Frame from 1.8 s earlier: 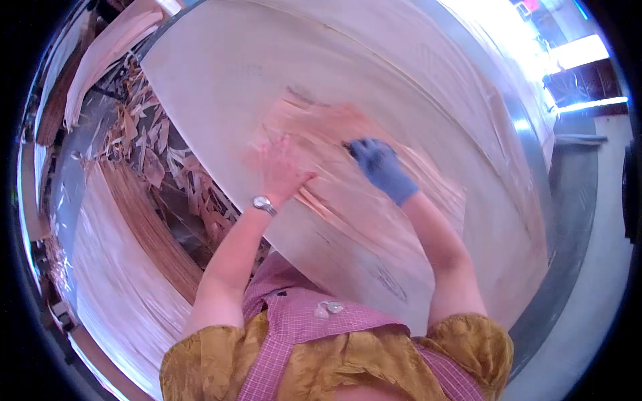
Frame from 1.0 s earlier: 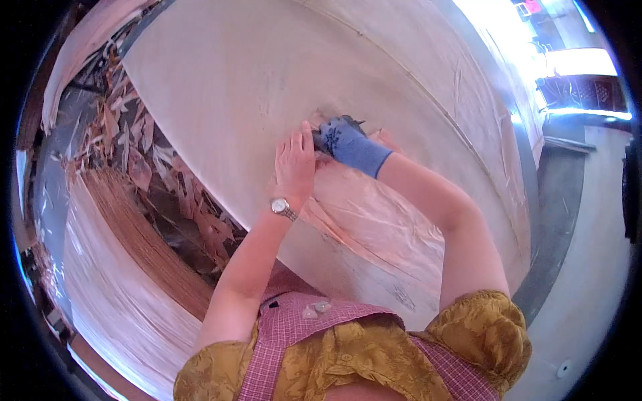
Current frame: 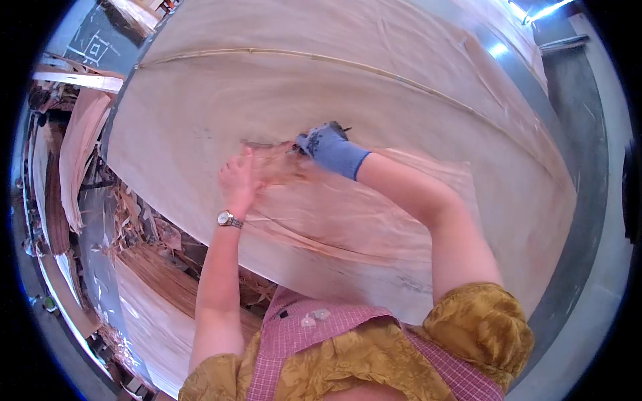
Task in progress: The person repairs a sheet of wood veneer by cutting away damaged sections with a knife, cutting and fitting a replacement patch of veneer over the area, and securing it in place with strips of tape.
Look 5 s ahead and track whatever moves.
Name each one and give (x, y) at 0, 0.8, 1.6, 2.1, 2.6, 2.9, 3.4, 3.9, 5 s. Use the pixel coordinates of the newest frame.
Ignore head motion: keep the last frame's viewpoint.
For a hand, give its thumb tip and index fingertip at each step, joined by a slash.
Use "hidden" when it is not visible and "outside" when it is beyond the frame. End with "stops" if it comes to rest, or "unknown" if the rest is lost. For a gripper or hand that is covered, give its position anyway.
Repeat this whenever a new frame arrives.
small utility knife: (299, 146) (427, 172) (478, 245) (486, 277) (480, 287) (461, 292) (447, 273) (444, 266) (454, 239)
thin veneer offcut strips: hidden hidden hidden hidden hidden (466, 180) (472, 200) (383, 241) (245, 296)
left hand: (258, 184)/(249, 151) (353, 184)/(342, 157) (401, 198)/(403, 167) (406, 202)/(407, 170) (439, 186)/(441, 163) (454, 175)/(459, 162) (456, 192)/(449, 174) (364, 234)/(371, 224) (237, 307)/(227, 305)
right hand: (307, 150)/(302, 144) (431, 178)/(429, 174) (481, 252)/(481, 248) (487, 282)/(488, 278) (477, 286)/(485, 281) (458, 291)/(469, 280) (451, 276)/(456, 266) (445, 266)/(456, 252) (452, 245)/(457, 234)

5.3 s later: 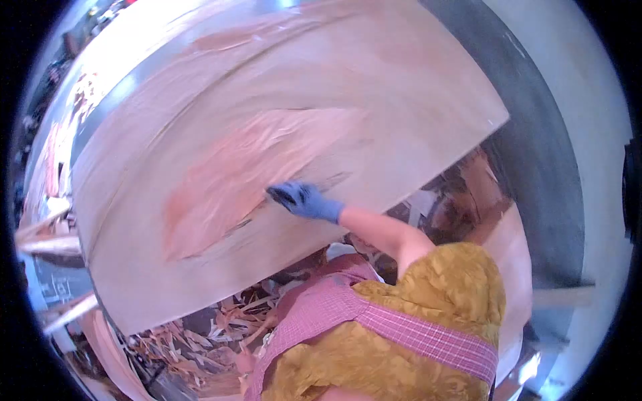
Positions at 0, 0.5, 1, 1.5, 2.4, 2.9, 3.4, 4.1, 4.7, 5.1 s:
small utility knife: (273, 193) (199, 316) (108, 315) hidden (65, 329) (115, 333) (186, 282) (230, 230) (266, 216) (238, 154)
thin veneer offcut strips: (251, 351) (199, 372) hidden hidden hidden hidden hidden hidden hidden hidden
white tape strip: hidden hidden hidden hidden (60, 326) (128, 357) (175, 276) (223, 270) (254, 221) (257, 212)
left hand: (246, 349)/(245, 351) (153, 352)/(154, 352) unknown
right hand: (279, 198)/(272, 189) (195, 320)/(203, 318) (103, 314)/(112, 318) unknown

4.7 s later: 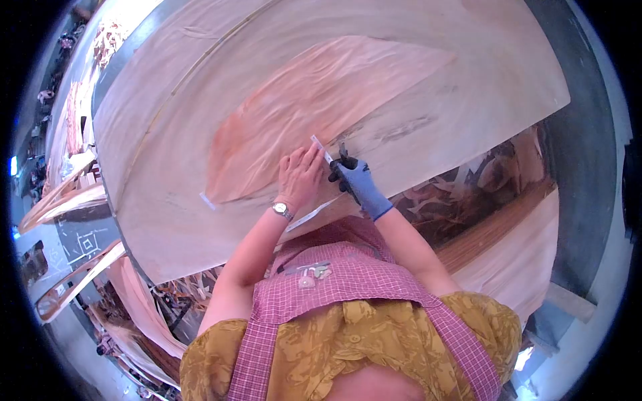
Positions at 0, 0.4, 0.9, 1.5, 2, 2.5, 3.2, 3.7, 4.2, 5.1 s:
small utility knife: (344, 155) (315, 78) (299, 67) (389, 37) (460, 50) (475, 75) (299, 71) (242, 92) (262, 106) (462, 175)
white tape strip: (329, 160) (339, 151) (326, 111) (380, 86) (440, 77) (463, 74) (290, 83) (236, 110) (245, 123) (498, 132)
left hand: (317, 169)/(322, 148) (303, 146)/(306, 127) (279, 82)/(280, 65) (365, 52)/(373, 34) (412, 53)/(420, 39) (448, 74)/(459, 62) (259, 120)/(236, 111) (238, 123)/(232, 108) (221, 127)/(217, 114) (507, 92)/(511, 82)
right hand: (334, 163)/(331, 166) (311, 90)/(311, 90) (302, 71)/(307, 71) (379, 40)/(378, 47) (451, 52)/(454, 60) (467, 77)/(465, 82) (299, 83)/(295, 82) (242, 109)/(248, 109) (259, 123)/(265, 129) (462, 174)/(460, 175)

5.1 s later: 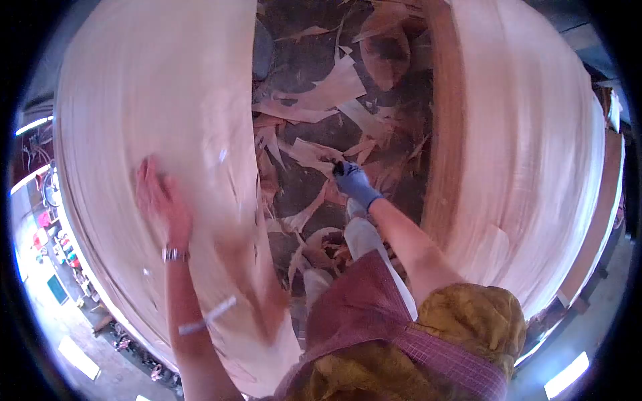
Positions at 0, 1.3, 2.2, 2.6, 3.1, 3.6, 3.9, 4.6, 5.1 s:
small utility knife: (338, 167) (376, 173) (183, 301) (206, 334) (193, 313) (233, 341) (235, 330) (229, 341) (201, 284)
white tape strip: (208, 316) (200, 325) (273, 369) (310, 367) (309, 372) (313, 364) (309, 361) stops
narrow orange veneer piece: (316, 155) (350, 170) (169, 311) (207, 339) (216, 340) (221, 347) (220, 344) stops
left hand: (168, 176)/(151, 157) (166, 192)/(145, 174) (174, 328)/(175, 320) (225, 346)/(227, 342) (227, 361)/(230, 357) (240, 353)/(237, 356) (235, 347)/(237, 354) (234, 343)/(235, 361) (234, 340)/(235, 356)
right hand: (335, 171)/(337, 170) (372, 170)/(363, 168) (176, 294)/(172, 299) (200, 329)/(198, 331) (198, 314)/(199, 310) (235, 341)/(229, 338) (237, 330)/(232, 327) (223, 337)/(223, 336) (201, 285)/(197, 280)

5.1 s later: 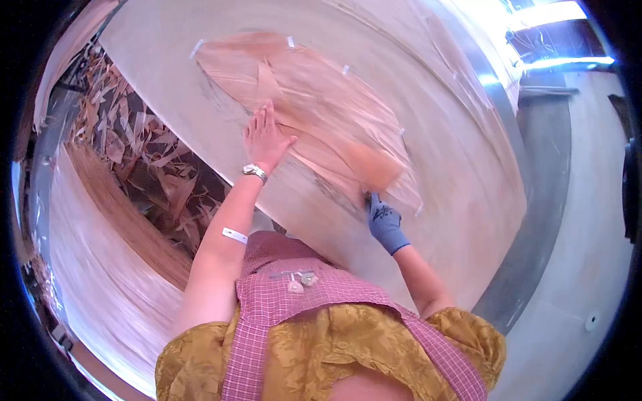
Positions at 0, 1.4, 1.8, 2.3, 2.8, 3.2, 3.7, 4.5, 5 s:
small utility knife: (368, 196) (332, 146) (295, 218) (294, 214) (334, 182) (339, 150) (360, 147) (367, 181) (327, 160)
white tape strip: (235, 236) (224, 263) (234, 229) (259, 236) (325, 181) (315, 145) (342, 146) (350, 170) (350, 166)
left hand: (292, 139)/(269, 101) (289, 162)/(299, 148) (300, 141)/(305, 129) (299, 138)/(302, 134) (303, 157)/(313, 144) (299, 156)/(311, 140) (301, 153)/(315, 139) (328, 182)/(355, 180) (283, 153)/(302, 140)
right hand: (370, 202)/(373, 199) (328, 152)/(335, 154) (292, 222)/(286, 209) (275, 245)/(271, 234) (327, 201)/(323, 203) (325, 154)/(321, 159) (347, 154)/(347, 157) (358, 187)/(361, 190) (312, 155)/(329, 163)

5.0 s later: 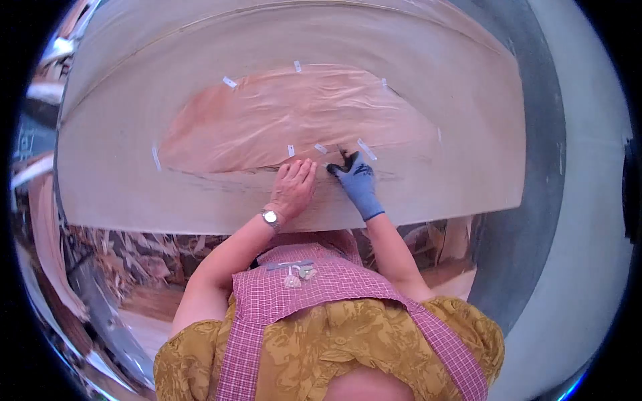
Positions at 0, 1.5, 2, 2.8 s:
small utility knife: (345, 157) (102, 230) (67, 237) hidden
long bamboo stick: hidden (139, 48) (70, 191) (87, 109)
left hand: (309, 184)/(317, 163) (80, 119)/(81, 114) (71, 189)/(73, 175) (97, 22)/(100, 9)
right hand: (331, 165)/(347, 157) (97, 228)/(101, 220) (67, 241)/(68, 228) (47, 187)/(51, 182)

